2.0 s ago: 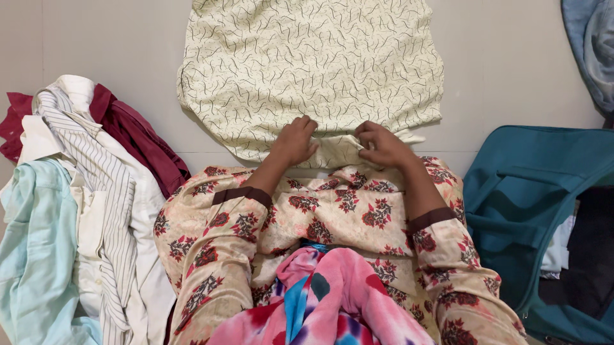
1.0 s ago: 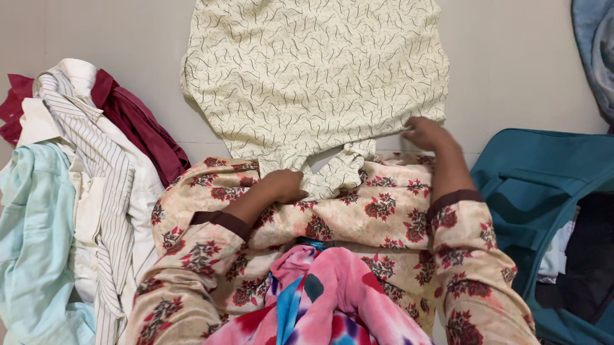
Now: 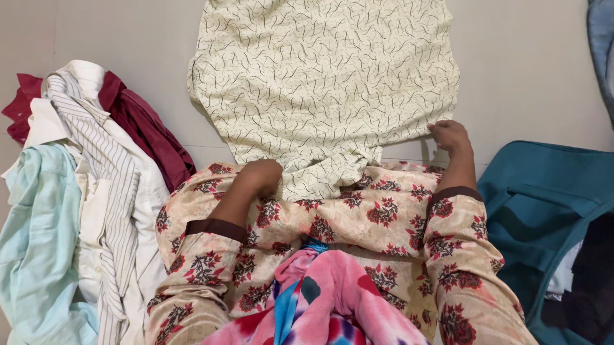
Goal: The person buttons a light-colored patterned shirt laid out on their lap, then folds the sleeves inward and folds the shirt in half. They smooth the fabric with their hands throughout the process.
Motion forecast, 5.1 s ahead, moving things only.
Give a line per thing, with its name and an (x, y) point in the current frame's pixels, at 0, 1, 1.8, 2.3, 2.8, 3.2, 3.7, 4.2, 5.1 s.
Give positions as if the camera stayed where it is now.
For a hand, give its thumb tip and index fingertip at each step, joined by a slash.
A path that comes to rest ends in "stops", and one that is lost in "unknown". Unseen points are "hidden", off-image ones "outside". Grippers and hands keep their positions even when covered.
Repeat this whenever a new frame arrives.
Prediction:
pale yellow patterned shirt: (322, 71) (327, 37) (324, 73) (309, 63) (305, 55) (307, 49) (311, 60) (301, 58) (328, 53)
left hand: (268, 190)/(268, 184) (193, 108)/(194, 103) (307, 156)/(307, 135) (338, 142)/(337, 115) (333, 136)/(327, 114) (329, 131)/(327, 116) (242, 85)/(235, 81) (203, 97)/(201, 105) (221, 107)/(219, 108)
right hand: (429, 125)/(434, 126) (511, 34)/(517, 31) (437, 89)/(439, 86) (336, 116)/(335, 99) (415, 75)/(430, 50) (426, 71)/(439, 49) (426, 63)/(431, 53) (306, 113)/(315, 93) (476, 123)/(487, 121)

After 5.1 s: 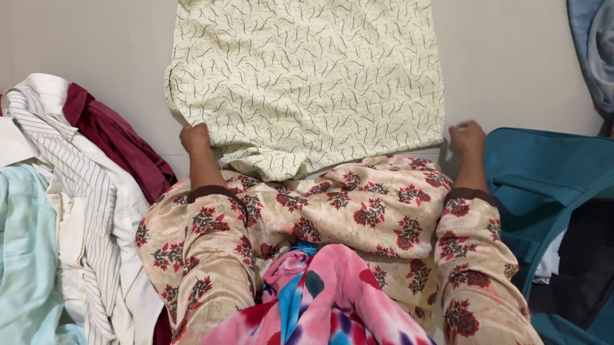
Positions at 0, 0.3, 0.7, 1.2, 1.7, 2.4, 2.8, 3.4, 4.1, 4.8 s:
pale yellow patterned shirt: (307, 69) (293, 76) (284, 80) (287, 76) (287, 74) (286, 71) (284, 72) (288, 71) (290, 73) (285, 72)
left hand: (203, 125)/(201, 126) (178, 124)/(174, 123) (219, 107)/(189, 83) (316, 149)/(317, 124) (316, 151)/(317, 125) (316, 151)/(317, 125) (315, 151)/(316, 125) (315, 150)/(317, 124) (316, 152)/(316, 127) (312, 144)/(311, 123)
right hand: (451, 129)/(460, 127) (415, 120)/(421, 112) (410, 102)/(416, 96) (413, 90)/(437, 80) (406, 84)/(410, 77) (384, 89)/(404, 68) (412, 77)/(427, 65) (420, 80)/(432, 70) (349, 101)/(361, 75) (354, 104)/(366, 79)

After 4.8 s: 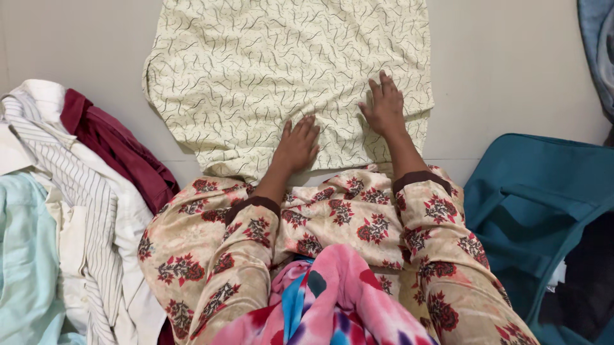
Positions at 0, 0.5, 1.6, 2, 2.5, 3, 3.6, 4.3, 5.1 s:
left hand: (316, 145)/(316, 123) (205, 114)/(187, 105) (235, 163)/(237, 156) (229, 193)/(237, 187) (222, 171)/(221, 165) (242, 136)/(230, 112) (245, 194)/(228, 176) (254, 165)/(250, 168) (257, 152)/(257, 149)
right hand: (359, 105)/(373, 80) (362, 102)/(375, 82) (325, 170)/(325, 151) (311, 189)/(308, 173) (301, 192)/(299, 181) (259, 187)/(255, 172) (272, 167)/(264, 162) (268, 198)/(269, 158) (315, 159)/(322, 157)

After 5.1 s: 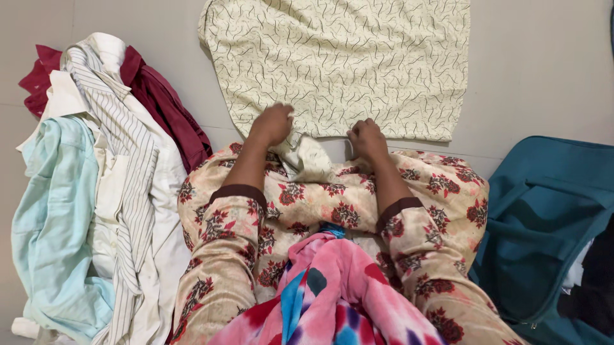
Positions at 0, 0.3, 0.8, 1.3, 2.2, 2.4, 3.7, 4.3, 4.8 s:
pale yellow patterned shirt: (339, 42) (338, 41) (339, 42) (338, 42) (347, 31) stops
left hand: (290, 118)/(290, 115) (273, 134)/(273, 123) (272, 121)/(268, 115) (278, 131)/(273, 101) (327, 102)/(322, 81) stops
right hand: (347, 132)/(353, 131) (349, 131)/(357, 132) (327, 127)/(331, 114) (318, 152)/(326, 156) (330, 104)/(330, 83) (332, 104)/(338, 82) (461, 83)/(490, 78) (335, 99)/(350, 72) (415, 81)/(444, 65)

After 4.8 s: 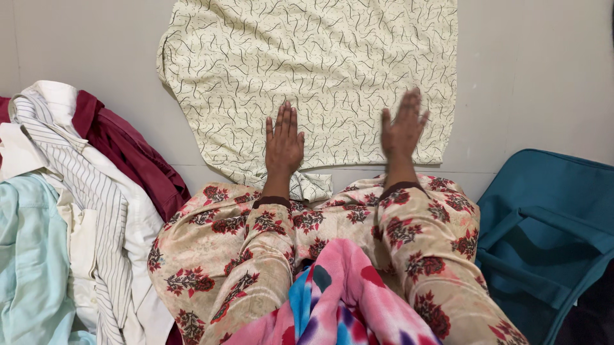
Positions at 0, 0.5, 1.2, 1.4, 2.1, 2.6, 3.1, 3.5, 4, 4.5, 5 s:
left hand: (302, 132)/(292, 108) (303, 133)/(293, 108) (303, 132)/(290, 108) (287, 130)/(263, 109) (245, 125)/(215, 111) (246, 131)/(212, 132) (313, 121)/(299, 95) (273, 110)/(255, 86) (229, 106)/(198, 89) (227, 106)/(194, 89) (226, 107)/(193, 88)
right hand: (385, 108)/(411, 91) (407, 86)/(440, 72) (307, 131)/(319, 102) (306, 132)/(320, 103) (306, 132)/(319, 103) (307, 133)/(320, 105) (308, 133)/(318, 102) (305, 132)/(317, 102) (303, 132)/(315, 102) (298, 124)/(309, 95) (274, 124)/(285, 92)

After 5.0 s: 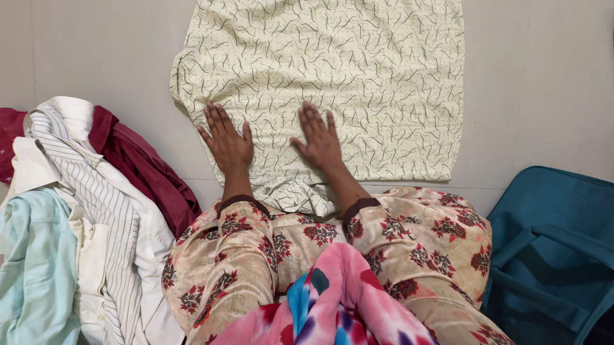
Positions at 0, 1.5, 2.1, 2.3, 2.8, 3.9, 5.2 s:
right hand: (290, 138)/(301, 109) (290, 128)/(296, 100) (360, 109)/(380, 83) (388, 106)/(411, 85) (441, 108)/(470, 99) (366, 118)/(388, 94) (324, 135)/(337, 106)

